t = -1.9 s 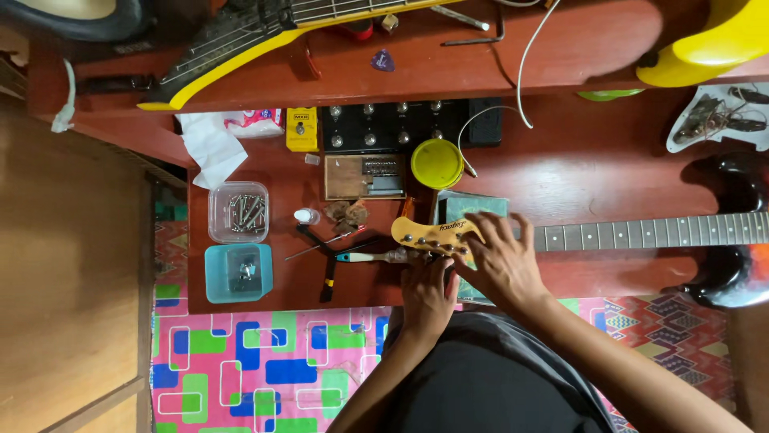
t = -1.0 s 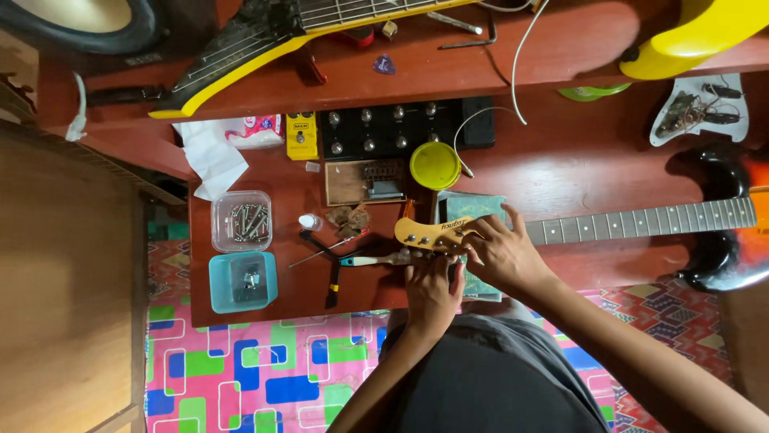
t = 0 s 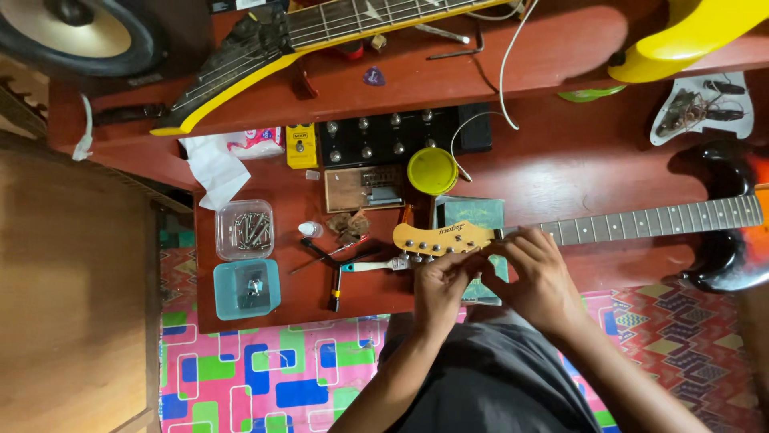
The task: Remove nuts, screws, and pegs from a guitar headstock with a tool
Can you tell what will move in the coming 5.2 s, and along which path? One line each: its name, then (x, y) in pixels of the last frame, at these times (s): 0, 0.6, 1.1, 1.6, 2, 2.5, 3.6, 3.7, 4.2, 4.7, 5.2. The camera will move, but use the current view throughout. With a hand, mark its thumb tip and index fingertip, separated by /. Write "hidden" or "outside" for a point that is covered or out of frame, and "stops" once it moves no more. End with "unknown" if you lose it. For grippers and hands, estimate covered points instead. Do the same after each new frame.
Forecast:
sunburst electric guitar: (633, 224) (633, 224) (633, 224) (633, 224) (633, 224) (633, 224) (672, 222) (669, 223) (653, 229) (611, 233) (468, 254)
small metal tuner nut: (485, 249) (469, 300) (321, 332) (222, 291) (254, 278) hidden hidden hidden hidden hidden hidden
chrome tuning peg: hidden (451, 264) (451, 264) (451, 264) (451, 264) (454, 267) (480, 290) (478, 290) (470, 300) (452, 304) (257, 287)
left hand: (478, 263)/(483, 258) (462, 308)/(466, 302) (320, 330)/(321, 324) (186, 289)/(217, 297) (163, 314)/(190, 316) (349, 321)/(350, 316) (438, 262)/(441, 223) (439, 263)/(441, 225) (437, 270)/(438, 235) (417, 267)/(424, 232) (255, 295)/(257, 282)
right hand: (485, 263)/(484, 256) (465, 315)/(473, 301) (315, 341)/(315, 341) (230, 296)/(236, 291) (259, 281)/(260, 288) (428, 275)/(434, 279) (494, 296)/(496, 299) (493, 295)/(494, 298) (481, 307)/(483, 304) (460, 310)/(462, 312) (288, 308)/(306, 300)

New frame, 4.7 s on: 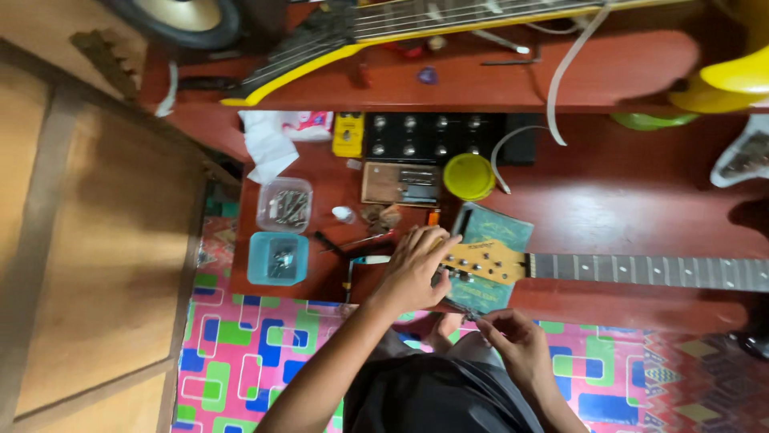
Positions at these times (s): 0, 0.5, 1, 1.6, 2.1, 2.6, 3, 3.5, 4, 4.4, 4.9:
sunburst electric guitar: (655, 271) (498, 267) (498, 267) (498, 267) (498, 267) (706, 283) (756, 275) outside outside outside outside
black Y-shaped socket wrench: (350, 259) (350, 259) (351, 261) (375, 264) (392, 300) (644, 291) (622, 259) (652, 271) (666, 260) (687, 258) (701, 258)
clear box with green label: (489, 261) (489, 261) (489, 261) (489, 261) (489, 261) (489, 261) (488, 261) (492, 257) (491, 258) (507, 256) (507, 257)
chrome tuning peg: (472, 316) (291, 265) hidden hidden hidden hidden hidden hidden hidden hidden hidden
left hand: (444, 272)/(457, 239) (287, 271)/(290, 260) (267, 241)/(262, 243) (268, 287)/(264, 274) (276, 284)/(280, 282) (482, 301)/(428, 257) (492, 271)/(423, 258) (487, 276)/(437, 270) (485, 289)/(449, 268) (499, 284)/(458, 254) (499, 284)/(477, 256)
right hand: (480, 323)/(482, 326) (314, 289)/(332, 285) (347, 287)/(360, 279) (377, 288)/(378, 287) (393, 313)/(390, 312) (625, 285)/(626, 287) (618, 266)/(628, 264) (650, 272)/(661, 276) (663, 266)/(672, 269) (681, 262)/(692, 268) (692, 256)/(704, 265)

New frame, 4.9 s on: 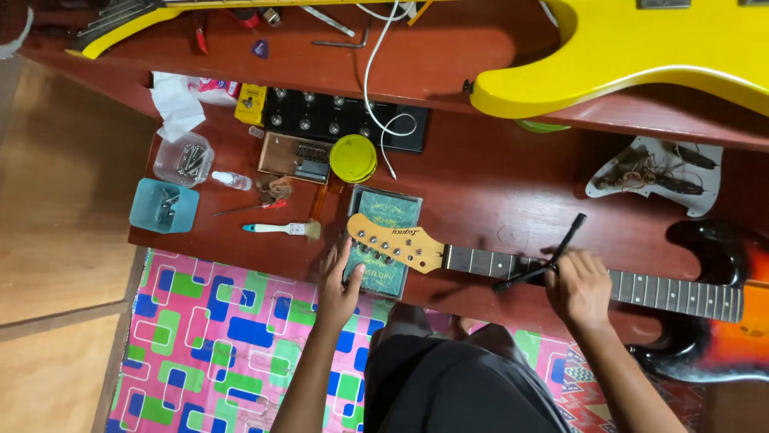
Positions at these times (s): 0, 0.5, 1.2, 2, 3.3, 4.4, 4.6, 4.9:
sunburst electric guitar: (615, 285) (586, 281) stops
black Y-shaped socket wrench: (552, 265) (427, 234) (392, 243) (432, 251) (439, 222) (401, 253) (390, 232) (378, 228)
left hand: (361, 265)/(349, 237) (352, 234)/(364, 212) (380, 184)/(393, 214) (375, 271)/(384, 288) (373, 259)/(372, 202) (330, 198)/(354, 223) (386, 280)/(412, 296) (340, 256)/(337, 256)
right hand: (546, 262)/(557, 271) (411, 236)/(412, 247) (393, 248)/(396, 250) (463, 214)/(449, 249) (451, 203)/(444, 196) (445, 229)/(432, 245) (372, 210)/(388, 222) (385, 243)/(387, 239)

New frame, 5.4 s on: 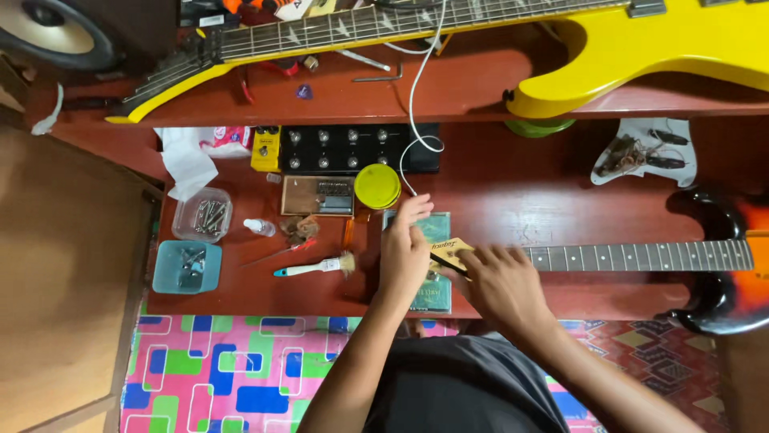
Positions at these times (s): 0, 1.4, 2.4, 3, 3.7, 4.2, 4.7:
black Y-shaped socket wrench: (437, 259) (325, 264) (337, 248) stops
left hand: (412, 232)/(428, 196) (332, 269)/(336, 268) (333, 253)/(333, 249) (440, 277)/(424, 278) stops
right hand: (450, 271)/(459, 255) (435, 272)/(435, 260) (444, 272)/(441, 259) (440, 268)/(444, 258) (437, 268)/(440, 258) (435, 275)/(437, 245) (436, 269)/(435, 264)

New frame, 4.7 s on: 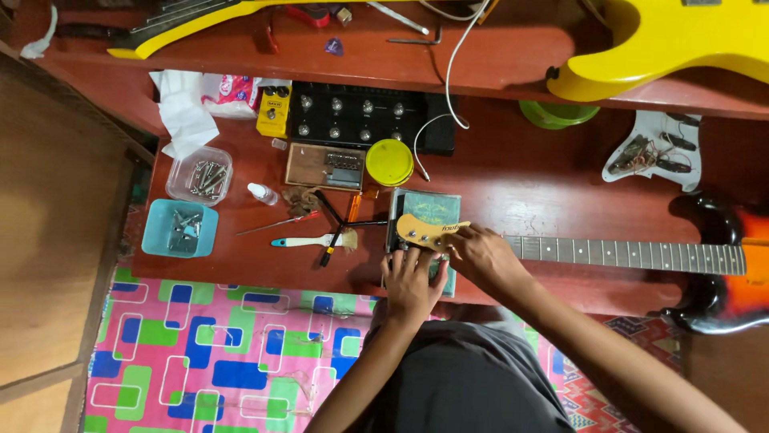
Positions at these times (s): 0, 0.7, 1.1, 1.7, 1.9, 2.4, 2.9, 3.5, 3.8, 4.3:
small metal tuner nut: (447, 244) (445, 244) (443, 242) (443, 241) (440, 242) (450, 242) (453, 244) (456, 250) (467, 258) (491, 285)
left hand: (445, 261)/(433, 261) (447, 262)/(433, 261) (446, 262)/(435, 259) (445, 263)/(436, 257) (445, 263)/(436, 257) (449, 259)/(436, 260) (448, 253)/(439, 258) (456, 256)/(454, 254) (464, 262)/(466, 256) (484, 293)/(491, 285)
right hand: (448, 252)/(446, 246) (449, 259)/(447, 246) (459, 252)/(446, 242) (453, 257)/(442, 239) (457, 250)/(437, 234) (462, 251)/(453, 232) (460, 255)/(453, 242) (459, 256)/(462, 241) (467, 262)/(479, 252) (493, 295)/(496, 285)

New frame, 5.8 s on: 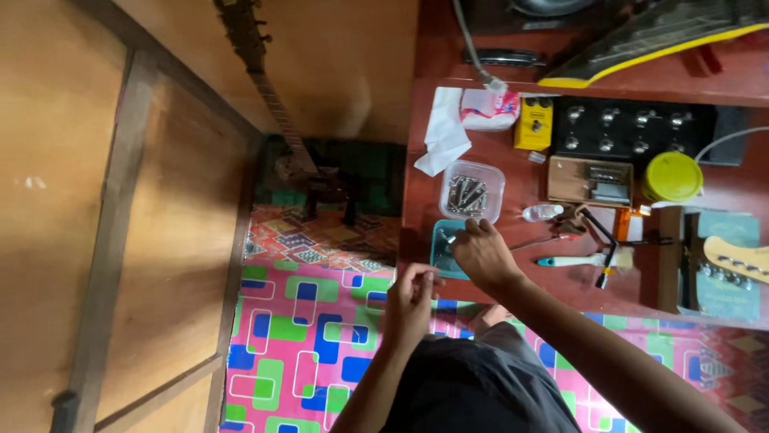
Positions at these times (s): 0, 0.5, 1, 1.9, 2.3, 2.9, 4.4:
black Y-shaped socket wrench: (615, 244) (618, 249) (598, 244) outside outside outside (737, 302)
chrome tuning peg: (746, 284) (746, 284) (746, 284) (738, 283) (744, 282) (733, 288) (446, 238)
left hand: (430, 274)/(439, 273) (502, 309)/(498, 312) (615, 297)/(608, 278) (742, 291)/(731, 284) (745, 288)/(735, 283) (738, 294)/(733, 293) (435, 244)/(440, 229)
right hand: (465, 249)/(461, 254) (612, 250)/(613, 243) (612, 248)/(615, 262) outside outside outside (732, 289)/(718, 299)

